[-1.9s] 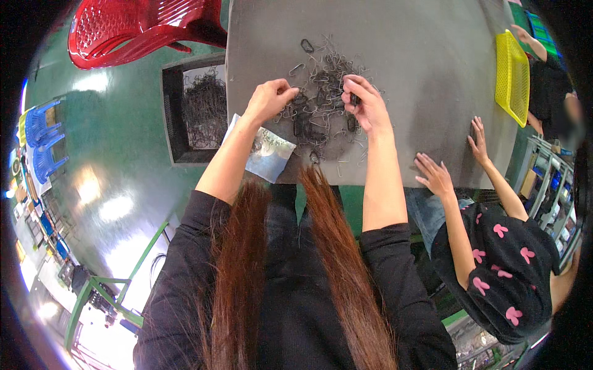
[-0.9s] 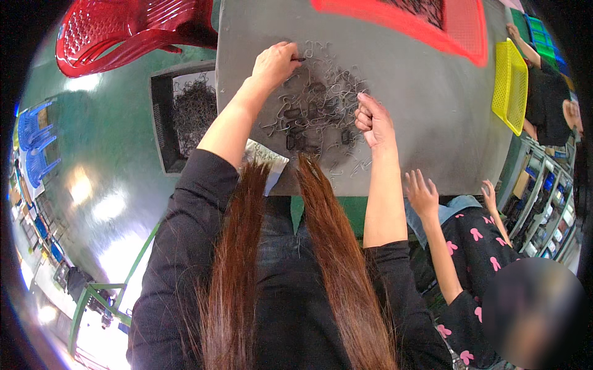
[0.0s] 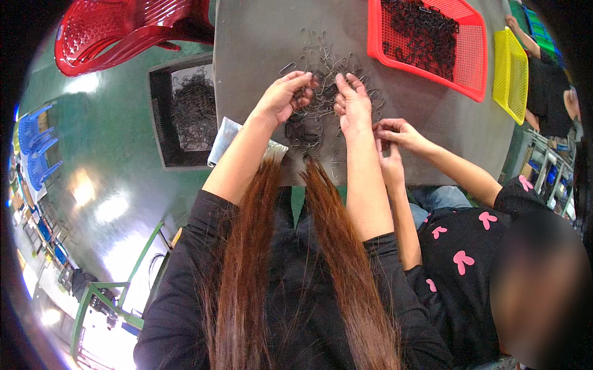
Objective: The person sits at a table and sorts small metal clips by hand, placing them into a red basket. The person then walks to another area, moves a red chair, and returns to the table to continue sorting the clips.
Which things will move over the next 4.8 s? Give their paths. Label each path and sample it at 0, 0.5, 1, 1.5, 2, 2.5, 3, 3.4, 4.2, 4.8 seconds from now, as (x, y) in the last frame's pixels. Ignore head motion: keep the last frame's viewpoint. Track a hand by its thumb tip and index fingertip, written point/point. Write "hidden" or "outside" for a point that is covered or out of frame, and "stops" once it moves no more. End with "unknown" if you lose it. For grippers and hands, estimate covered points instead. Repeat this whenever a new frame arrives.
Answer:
handful of black carabiner clips: (344, 100) (323, 79) (337, 108) (317, 109) (313, 111) (336, 117) (320, 115) (318, 117) hidden hidden
left hand: (309, 76)/(312, 79) (271, 85)/(277, 83) (260, 81)/(267, 80) (270, 94)/(279, 93) (294, 108)/(303, 105) (288, 101)/(294, 96) (284, 107)/(283, 98) (290, 110)/(289, 101) (304, 12)/(303, 12) (319, 82)/(321, 76)
right hand: (339, 77)/(343, 78) (315, 80)/(323, 71) (329, 94)/(335, 107) (303, 91)/(311, 104) (311, 95)/(312, 95) (329, 100)/(324, 104) (309, 122)/(319, 113) (311, 123)/(320, 116) (322, 121)/(325, 121) (337, 95)/(335, 96)

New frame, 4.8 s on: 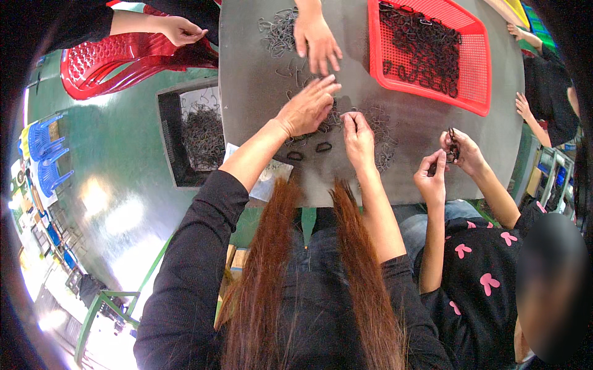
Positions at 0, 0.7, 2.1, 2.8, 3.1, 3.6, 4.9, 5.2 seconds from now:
left hand: (328, 104)/(330, 97) (302, 19)/(302, 6) (295, 85)/(298, 78) (306, 98)/(307, 92) (285, 70)/(284, 62) (280, 72)/(280, 66) (272, 95)/(273, 86) (260, 107)/(260, 101)
right hand: (347, 116)/(345, 117) (338, 69)/(337, 67) (332, 78)/(321, 59) (332, 82)/(322, 64) (312, 62)/(306, 52) (324, 83)/(311, 67) (328, 97)/(322, 80) (309, 106)/(305, 90)

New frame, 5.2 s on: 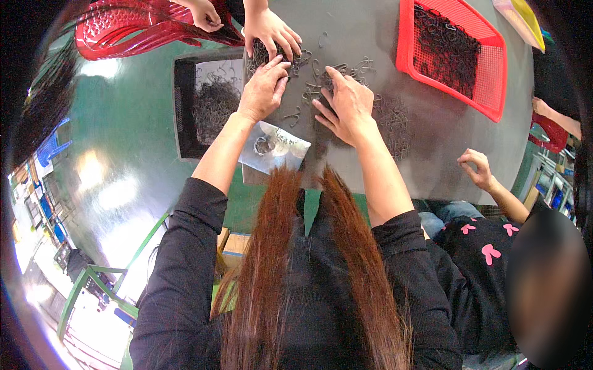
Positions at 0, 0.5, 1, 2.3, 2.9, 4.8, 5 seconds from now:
handful of black carabiner clips: hidden (337, 118) (469, 74) (398, 121) (377, 125) hidden hidden
left hand: (287, 79)/(287, 74) (329, 108)/(330, 102) (329, 116)/(310, 93) (496, 74)/(501, 47) (342, 130)/(350, 125) (316, 135)/(316, 100) (318, 136)/(313, 98)
right hand: (335, 86)/(332, 71) (349, 93)/(327, 98) (474, 54)/(462, 55) (396, 94)/(391, 90) (385, 109)/(373, 104) (449, 46)/(448, 43) (402, 77)/(400, 70)

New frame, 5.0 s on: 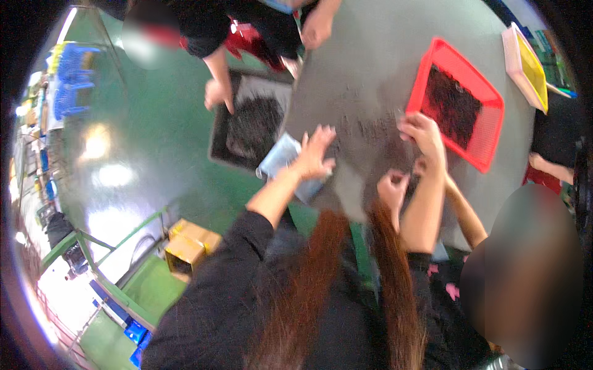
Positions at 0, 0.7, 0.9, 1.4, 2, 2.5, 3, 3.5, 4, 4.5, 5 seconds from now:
light blue pouch: (287, 166) (292, 174) (306, 182) (313, 181) (315, 178) (315, 178) (315, 178) (315, 178) (315, 178) (305, 188) (313, 181)
black crate of wire hooks with white liner: (250, 123) (199, 92) (187, 90) (212, 79) stops
small pile of wire hooks: (394, 165) (394, 165) (394, 165) (394, 165) (394, 165) (394, 165) (394, 165) (394, 165) (394, 165) (361, 143) (330, 137)
left hand: (329, 162)/(330, 131) (219, 150)/(212, 132) (209, 152)/(197, 132) (256, 168)/(257, 156) (250, 150)/(248, 138) (305, 158)/(312, 146) (305, 158)/(312, 148) (302, 158)/(308, 147) (309, 165)/(308, 149) (299, 181)/(294, 170) (305, 178)/(305, 165)
right hand: (401, 125)/(401, 119) (294, 186)/(315, 162) (312, 192)/(338, 178) (321, 191)/(345, 178) (345, 192)/(361, 190) (394, 185)/(397, 189) (397, 186)/(397, 186) (380, 178)/(383, 176) (386, 155)/(399, 145) (363, 133)/(375, 122) (365, 177)/(382, 175)

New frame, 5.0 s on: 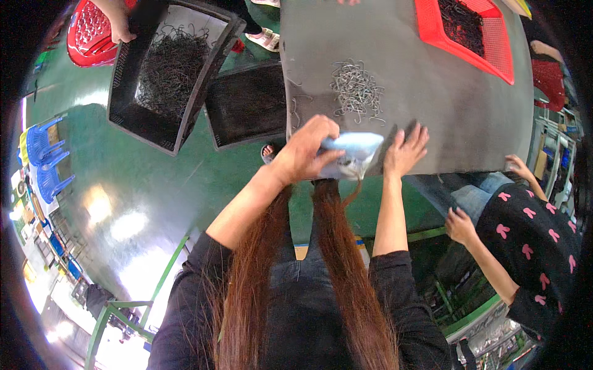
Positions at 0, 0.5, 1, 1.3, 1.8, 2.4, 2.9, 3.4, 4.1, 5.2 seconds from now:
light blue pouch: (350, 154) (290, 202) (241, 187) (249, 148) (248, 107) (373, 112) (391, 116) stops
black crate of wire hooks with white liner: (173, 72) (173, 72) (173, 72) (173, 72) (173, 72) (236, 110) (243, 108) stops
small pile of wire hooks: (357, 91) (314, 93) (228, 98) hidden hidden hidden hidden hidden hidden hidden
left hand: (340, 154)/(335, 137) (277, 206)/(270, 192) (220, 179)/(212, 169) (212, 117)/(220, 116) (185, 78)/(199, 74) (206, 128)/(209, 126) (203, 176)/(203, 176) (229, 106)/(232, 105) (396, 137)/(393, 136) (534, 159)/(531, 158)
right hand: (400, 132)/(418, 125) (319, 82)/(326, 66) (239, 97)/(244, 81) (233, 137)/(251, 100) (236, 76)/(250, 70) (394, 90)/(391, 86) (402, 180)/(404, 180) (376, 184)/(373, 186) (354, 249)/(352, 245) (497, 197)/(496, 194)

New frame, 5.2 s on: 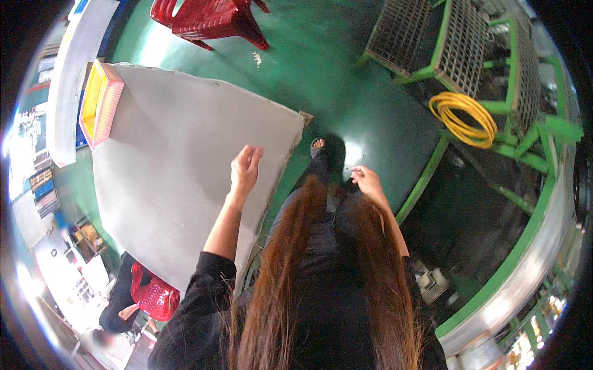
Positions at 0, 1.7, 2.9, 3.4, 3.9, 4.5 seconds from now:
left hand: (257, 151)/(259, 152) (263, 115)/(243, 115) (347, 293)/(351, 289) (294, 346)/(299, 346) (227, 342)/(227, 340) (161, 319)/(161, 314)
right hand: (354, 174)/(352, 170) (387, 55)/(385, 56) (209, 322)/(208, 318) (222, 301)/(218, 297) (217, 300)/(217, 296) (177, 300)/(187, 293)

